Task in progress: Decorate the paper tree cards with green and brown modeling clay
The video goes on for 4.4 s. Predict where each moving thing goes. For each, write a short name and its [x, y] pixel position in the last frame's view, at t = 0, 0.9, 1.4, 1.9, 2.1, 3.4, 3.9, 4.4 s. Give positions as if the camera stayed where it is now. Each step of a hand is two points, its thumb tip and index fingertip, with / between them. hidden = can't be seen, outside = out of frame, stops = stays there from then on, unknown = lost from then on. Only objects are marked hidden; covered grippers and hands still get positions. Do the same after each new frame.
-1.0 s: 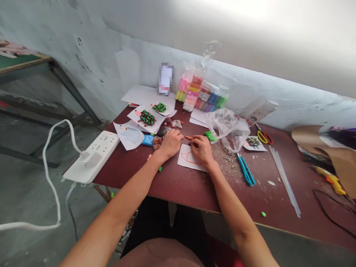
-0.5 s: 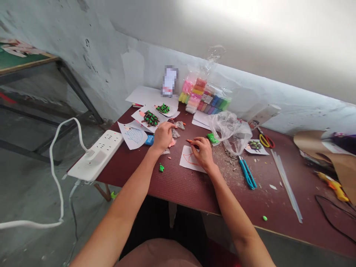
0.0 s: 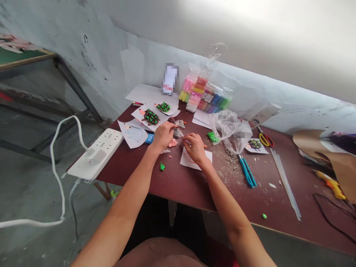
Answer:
green clay packet in clear wrapper: [213, 137] [213, 137] [209, 132] [191, 138] [190, 134] [189, 136] [190, 137] [186, 136]
left hand: [172, 129]/[177, 128] [177, 138]/[182, 137] [181, 139]/[187, 139] [188, 141]/[192, 130] [187, 138]/[188, 131] [186, 135]/[188, 133] [187, 134]/[187, 132] [185, 134]/[181, 134]
right hand: [185, 140]/[181, 141] [193, 136]/[189, 133] [208, 136]/[208, 129] [196, 133]/[193, 138] [195, 135]/[194, 138] [191, 141]/[192, 141] [194, 140]/[198, 139] [190, 141]/[192, 138]

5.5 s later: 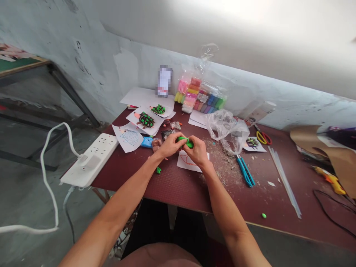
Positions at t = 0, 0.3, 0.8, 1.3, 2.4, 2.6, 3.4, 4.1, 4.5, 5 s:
green clay packet in clear wrapper: [184, 141] [183, 139] [175, 134] hidden [174, 153] [174, 153] [174, 153] [174, 153] [171, 149] [182, 149]
flattened green clay piece: hidden hidden [201, 139] [198, 137] [191, 149] [192, 150] [194, 152] [175, 135] [175, 138] [176, 140]
left hand: [190, 140]/[185, 142] [189, 137]/[183, 140] [172, 137]/[180, 133] [176, 139]/[178, 140] [195, 152]/[192, 144] [197, 155]/[192, 148] [194, 157]/[194, 150] [176, 133]/[179, 130] [175, 127]/[173, 129] [184, 142]/[183, 138]
right hand: [184, 144]/[186, 145] [184, 141]/[185, 144] [201, 136]/[200, 136] [195, 140]/[195, 136] [192, 150]/[193, 150] [193, 150]/[194, 151] [196, 148]/[195, 150] [186, 144]/[186, 146] [176, 138]/[177, 136] [184, 135]/[188, 137]

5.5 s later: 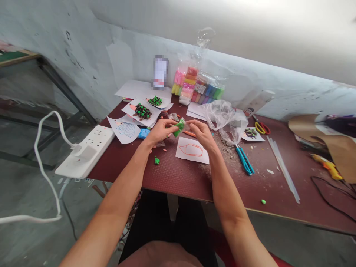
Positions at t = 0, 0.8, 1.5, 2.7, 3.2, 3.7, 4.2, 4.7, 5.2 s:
green clay packet in clear wrapper: [180, 127] [182, 130] [180, 129] [179, 130] [178, 131] [178, 130] [173, 128] [170, 126] [171, 126]
left hand: [181, 128]/[180, 128] [182, 133]/[179, 130] [180, 130]/[180, 126] [182, 132]/[181, 130] [181, 134]/[180, 135] [178, 133]/[179, 127] [173, 129]/[174, 127] [170, 124]/[167, 123] [180, 129]/[182, 118]
right hand: [188, 124]/[185, 126] [184, 130]/[185, 127] [179, 135]/[178, 133] [180, 133]/[182, 134] [182, 134]/[183, 132] [181, 135]/[180, 135] [197, 124]/[198, 128] [191, 127]/[191, 130] [186, 131]/[186, 131]

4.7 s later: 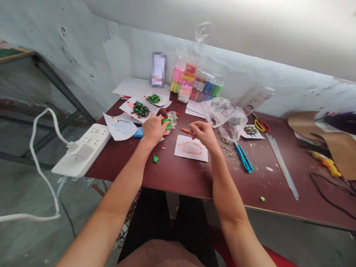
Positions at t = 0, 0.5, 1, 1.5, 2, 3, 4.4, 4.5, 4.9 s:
flattened green clay piece: hidden [179, 127] [180, 129] [182, 129] [182, 133] [182, 136] [188, 133] [188, 135] [188, 137]
left hand: [169, 122]/[165, 121] [178, 126]/[180, 116] [180, 128]/[180, 119] [186, 129]/[182, 128] [187, 129]/[184, 130] [189, 131]/[185, 132] [187, 138]/[185, 134] stops
right hand: [190, 125]/[189, 128] [185, 129]/[184, 129] [181, 127]/[182, 125] [183, 127]/[186, 127] [182, 132]/[187, 133] [185, 131]/[186, 133] stops

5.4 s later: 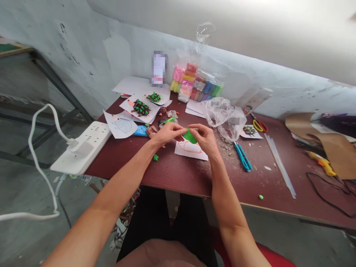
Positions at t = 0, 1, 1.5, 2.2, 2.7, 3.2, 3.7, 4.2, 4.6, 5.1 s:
left hand: [190, 131]/[188, 134] [192, 133]/[189, 132] [189, 135]/[189, 133] [189, 138]/[189, 139] [191, 136]/[189, 137] [192, 135]/[189, 135] [191, 140]/[189, 140] [193, 135]/[191, 138] [194, 135]/[192, 136] [192, 139]/[189, 137]

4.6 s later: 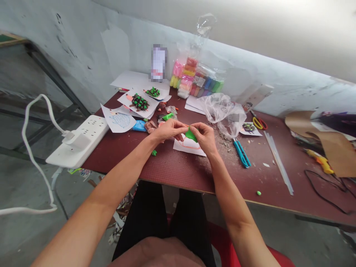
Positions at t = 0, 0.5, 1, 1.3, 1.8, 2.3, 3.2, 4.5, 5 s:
orange marker pen: hidden hidden hidden hidden [194, 132] [188, 127] [199, 124] [197, 133] [195, 134]
flattened green clay piece: [191, 135] [190, 134] [190, 135] [189, 135] [186, 124] [173, 119] [174, 127] [174, 138] [174, 138]
left hand: [193, 130]/[191, 132] [191, 134]/[188, 132] [191, 138]/[188, 137] [189, 138]/[187, 136] [186, 122]/[182, 121] [175, 112]/[174, 112] [185, 121]/[181, 123] [180, 131]/[181, 135] [180, 132]/[179, 136]
right hand: [189, 127]/[188, 129] [188, 127]/[188, 131] [188, 126]/[189, 132] [188, 126]/[189, 132] [194, 123]/[193, 127] [191, 128]/[188, 129] [197, 124]/[195, 124] [192, 128]/[193, 139] [190, 129]/[190, 139]

